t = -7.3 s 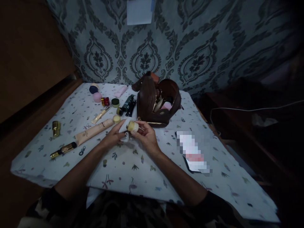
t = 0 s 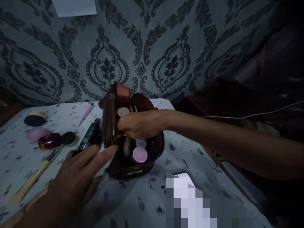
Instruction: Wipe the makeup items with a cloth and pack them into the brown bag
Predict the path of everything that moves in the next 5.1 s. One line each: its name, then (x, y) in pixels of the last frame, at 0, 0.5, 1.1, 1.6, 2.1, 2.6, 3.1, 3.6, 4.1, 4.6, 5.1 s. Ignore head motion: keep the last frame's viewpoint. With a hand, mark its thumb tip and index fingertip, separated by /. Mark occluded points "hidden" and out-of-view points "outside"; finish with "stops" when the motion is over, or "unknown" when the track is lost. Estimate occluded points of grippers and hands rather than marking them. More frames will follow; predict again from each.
white cloth: hidden hidden (67, 172) (35, 166) outside outside outside hidden outside outside outside
brown bottle with gold and black cap: hidden hidden hidden hidden outside outside outside outside (83, 192) (82, 224) (85, 203)
left hand: (93, 168)/(113, 148) (93, 166)/(115, 147) (64, 158)/(79, 141) (38, 142)/(45, 153) outside outside outside unknown
right hand: (129, 132)/(126, 142) (131, 139)/(122, 158) (121, 133)/(125, 142) (110, 215)/(87, 210) outside outside outside outside outside outside outside

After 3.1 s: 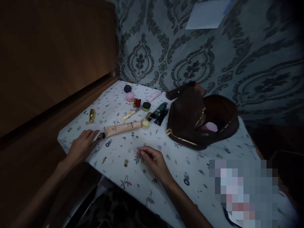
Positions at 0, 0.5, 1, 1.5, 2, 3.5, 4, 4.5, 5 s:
white cloth: (125, 143) (135, 152) (154, 156) (151, 143) (151, 147) (148, 143) (155, 154) (163, 162) (190, 166)
brown bottle with gold and black cap: (99, 137) (131, 140) (151, 137) (146, 150) (150, 143) (147, 149) (155, 137) (155, 141) (167, 142)
left hand: (99, 139)/(99, 132) (138, 146)/(138, 138) (158, 137)/(157, 126) (160, 127)/(154, 134) (159, 132)/(156, 137) (151, 121)/(149, 132) (163, 144)/(159, 141) (171, 148)/(166, 151) (197, 139)/(187, 137)
right hand: (140, 151)/(136, 150) (147, 153)/(138, 145) (165, 144)/(156, 142) (155, 146)/(149, 150) (153, 146)/(154, 143) (153, 147)/(154, 146) (158, 144)/(158, 144) (171, 152)/(171, 151) (218, 165)/(221, 157)

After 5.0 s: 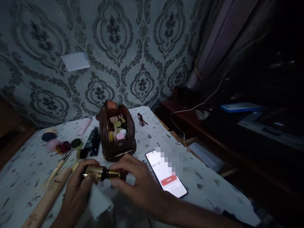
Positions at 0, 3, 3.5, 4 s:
left hand: (93, 167)/(95, 165) (108, 154)/(107, 137) (109, 151)/(109, 135) (99, 161)/(101, 150)
right hand: (113, 181)/(107, 173) (104, 104)/(106, 104) unknown

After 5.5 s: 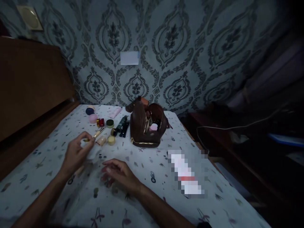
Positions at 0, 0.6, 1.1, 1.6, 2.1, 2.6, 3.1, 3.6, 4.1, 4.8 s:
white cloth: (85, 145) (116, 144) (124, 159) (117, 154) (125, 157) (126, 162) (118, 156) (114, 153) (120, 157) (123, 154)
shiny gold bottle: hidden (120, 150) (130, 156) (128, 151) (131, 146) (123, 147) (122, 161) (117, 162) (126, 146) (130, 149)
left hand: (94, 138)/(91, 142) (116, 133)/(117, 135) (127, 146)/(125, 147) (121, 137)/(119, 140) (128, 145)/(127, 144) (126, 147)/(125, 143) (118, 138)/(116, 148) (113, 133)/(116, 144) (121, 137)/(124, 142) (125, 142)/(124, 150)
right hand: (107, 168)/(103, 166) (121, 151)/(122, 154) (126, 158)/(127, 158) (125, 152)/(126, 150) (130, 146)/(131, 148) (127, 148)/(124, 156) (119, 162)/(116, 154) (113, 167)/(116, 150) (119, 155)/(125, 148) (132, 144)/(130, 149)

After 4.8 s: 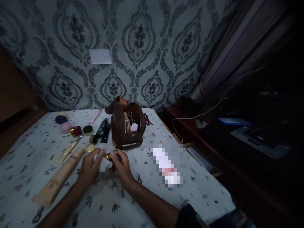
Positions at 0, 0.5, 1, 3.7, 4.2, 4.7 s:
white cloth: (104, 163) (90, 163) hidden hidden hidden hidden
shiny gold bottle: (111, 156) (99, 159) (119, 140) hidden hidden hidden
left hand: (104, 150)/(104, 159) (93, 143)/(94, 152) unknown
right hand: (111, 151)/(111, 157) (106, 155)/(107, 155) (126, 144)/(124, 141) (120, 95)/(122, 94) (117, 106)/(118, 106) unknown

